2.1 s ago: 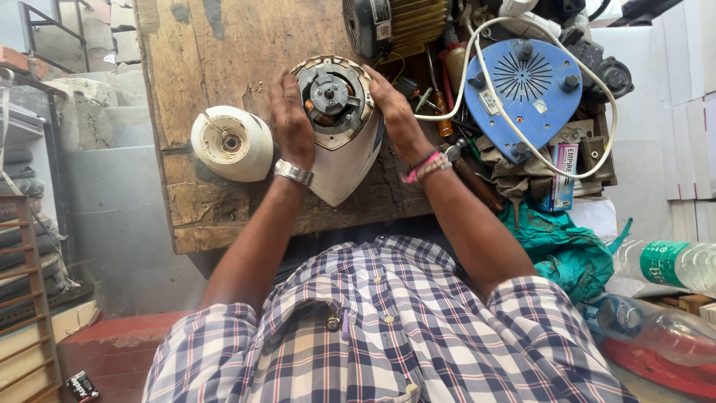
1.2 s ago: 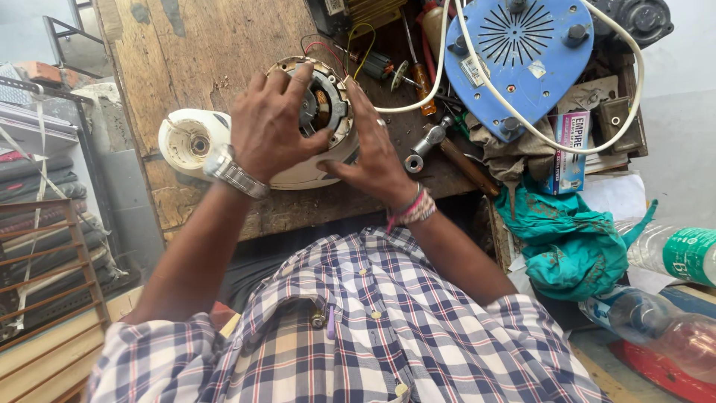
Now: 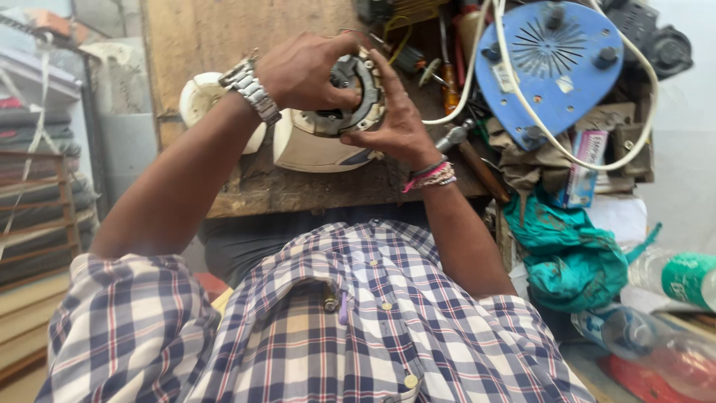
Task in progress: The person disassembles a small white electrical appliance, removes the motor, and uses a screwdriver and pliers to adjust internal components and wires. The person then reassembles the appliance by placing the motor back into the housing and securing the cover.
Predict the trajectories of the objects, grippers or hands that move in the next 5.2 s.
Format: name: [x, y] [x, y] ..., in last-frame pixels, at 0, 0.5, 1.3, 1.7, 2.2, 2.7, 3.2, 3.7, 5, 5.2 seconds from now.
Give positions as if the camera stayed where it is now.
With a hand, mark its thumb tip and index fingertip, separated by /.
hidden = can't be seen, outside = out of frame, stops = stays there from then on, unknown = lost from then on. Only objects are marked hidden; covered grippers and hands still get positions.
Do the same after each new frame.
white mixer housing with motor: [330, 114] [332, 112] [336, 109] stops
left hand: [352, 95]/[359, 48] [355, 95]/[350, 47] [355, 139]/[312, 54] [359, 142]/[319, 61] [359, 140]/[319, 62] [350, 141]/[310, 59] stops
right hand: [343, 144]/[375, 51] [343, 143]/[374, 49] [346, 108]/[343, 50] [354, 102]/[356, 53] [373, 75]/[366, 14] [377, 78]/[333, 55] [362, 92]/[340, 82] [369, 97]/[343, 65] [358, 103]/[351, 57] [357, 105]/[349, 62]

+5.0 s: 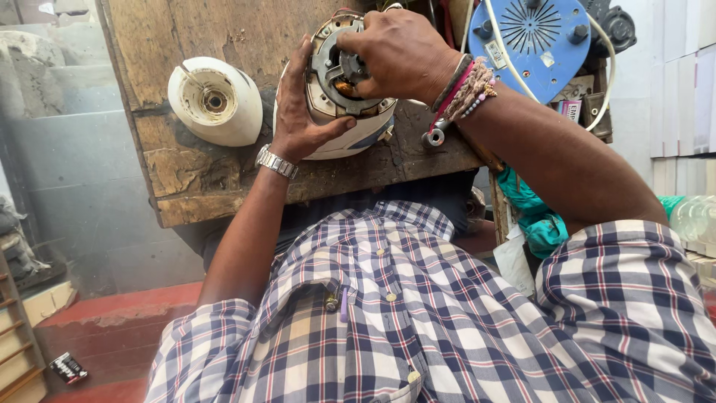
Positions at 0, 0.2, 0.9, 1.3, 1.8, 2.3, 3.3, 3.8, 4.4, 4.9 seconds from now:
left hand: [354, 125]/[307, 46] [353, 126]/[307, 44] [326, 31]/[336, 15] [335, 43]/[341, 20] [328, 57]/[323, 22] [332, 44]/[328, 17] [268, 77]/[266, 62] [196, 114]/[160, 87] [244, 139]/[199, 98] [237, 108]/[228, 93]
right hand: [357, 86]/[348, 38] [355, 88]/[345, 44] [376, 58]/[369, 43] [370, 51]/[365, 35] [340, 88]/[344, 30] [378, 61]/[391, 41] [411, 134]/[412, 118] [405, 92]/[393, 76] [412, 96]/[405, 85] [453, 119]/[458, 97]

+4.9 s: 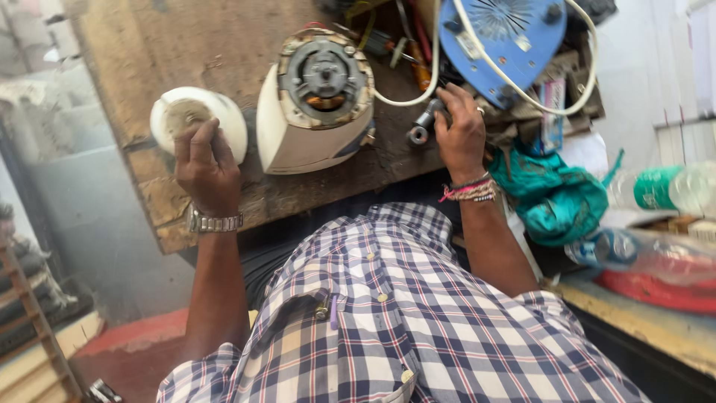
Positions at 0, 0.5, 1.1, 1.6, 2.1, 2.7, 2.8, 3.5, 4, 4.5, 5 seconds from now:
small green screwdriver: hidden [451, 97] [458, 113] [255, 107] [278, 104] [277, 56] [274, 55] [274, 64] [254, 62] hidden hidden
left hand: [222, 132]/[212, 118] [224, 133]/[224, 144] [337, 178]/[336, 157] [252, 120]/[250, 100] [271, 113]/[278, 106] [275, 60]/[280, 60] [272, 59]/[274, 58] [277, 72]/[281, 69] [252, 67]/[260, 66] [273, 44]/[274, 50] [233, 35]/[236, 39]
right hand: [438, 115]/[440, 92] [463, 112]/[467, 102] [456, 123]/[462, 112] [335, 112]/[344, 70] [303, 108]/[317, 43] [302, 105]/[316, 51] [303, 104]/[317, 49] [304, 105]/[316, 51] [303, 105]/[316, 52] [301, 107]/[314, 52] [422, 113]/[438, 90]

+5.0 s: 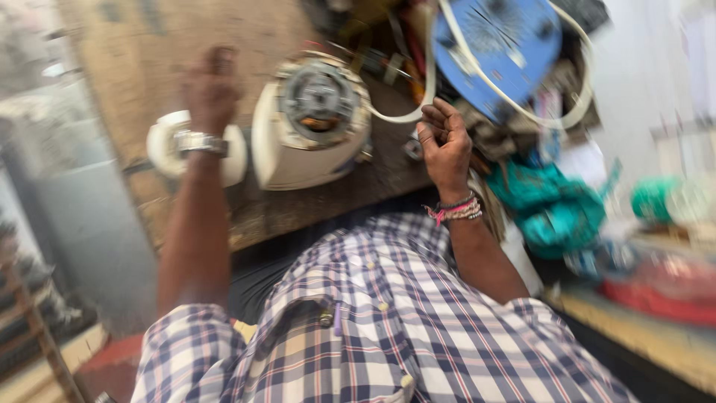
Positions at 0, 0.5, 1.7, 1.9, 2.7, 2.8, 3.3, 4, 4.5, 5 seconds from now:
green-handled flat blade: hidden hidden [454, 116] [453, 118] [452, 122] [449, 116] [360, 166] [266, 65] [276, 66] [276, 74]
left hand: [230, 53]/[233, 57] [245, 63]/[248, 79] [236, 92]/[231, 95] [264, 151]/[258, 163] [366, 215]/[352, 218] [361, 194]/[356, 189] [346, 177]/[349, 155] [259, 67]/[265, 68] [271, 68]/[276, 67] [269, 79]/[274, 76]
right hand: [419, 126]/[434, 103] [445, 116]/[443, 105] [461, 111]/[457, 107] [459, 126]/[459, 118] [451, 117]/[453, 114] [451, 121]/[454, 116] [360, 190]/[353, 172] [337, 104]/[343, 64] [319, 124]/[318, 71] [318, 129]/[320, 72]

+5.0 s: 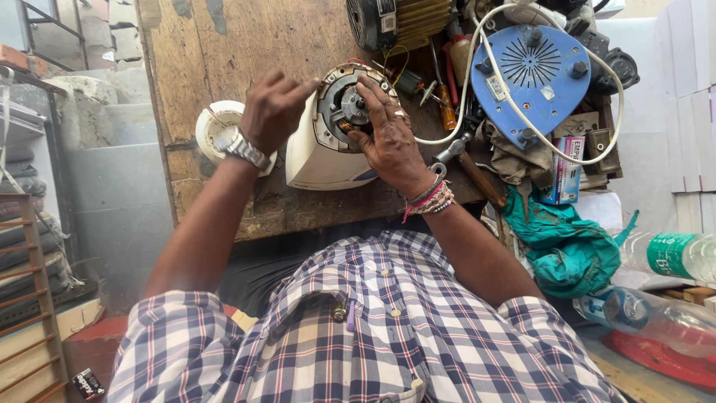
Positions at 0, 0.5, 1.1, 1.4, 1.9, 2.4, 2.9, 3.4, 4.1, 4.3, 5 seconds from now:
green-handled flat blade: [318, 83] hidden hidden hidden hidden hidden hidden hidden [356, 58] [354, 33] [340, 56]
left hand: [311, 87]/[316, 84] [302, 107]/[311, 96] [307, 110]/[313, 103] [310, 101]/[317, 94] [301, 88]/[309, 82] [306, 92]/[314, 86] [300, 86]/[308, 80] [306, 77]/[309, 77] [313, 34]/[316, 14] [312, 65]/[288, 32] [318, 106]/[311, 86]
right hand: [349, 137]/[361, 85] [347, 140]/[362, 88] [349, 142]/[362, 90] [350, 142]/[361, 91] [351, 138]/[361, 89] [352, 136]/[361, 89] [351, 133]/[361, 87] [358, 131]/[368, 78] [343, 27]/[323, 30] [350, 39]/[357, 33] [348, 51]/[352, 54]

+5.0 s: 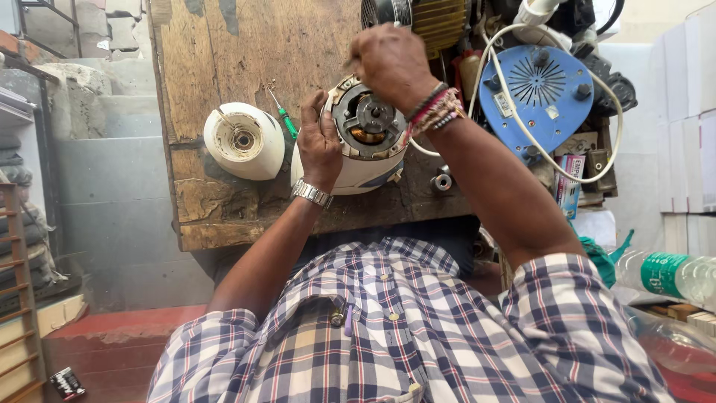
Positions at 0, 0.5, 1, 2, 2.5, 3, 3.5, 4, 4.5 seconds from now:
green-handled flat blade: [350, 63] [400, 62] [411, 61] [408, 46] [401, 46] [395, 74] [363, 30] [367, 28] [413, 17]
right hand: [359, 59]/[362, 62] [396, 53]/[397, 49] [399, 59]/[398, 70] [393, 57]/[392, 62] [385, 61]/[388, 64] [391, 56]/[389, 59] [350, 60]/[355, 61] [361, 61]/[361, 66] [397, 48]/[406, 55]

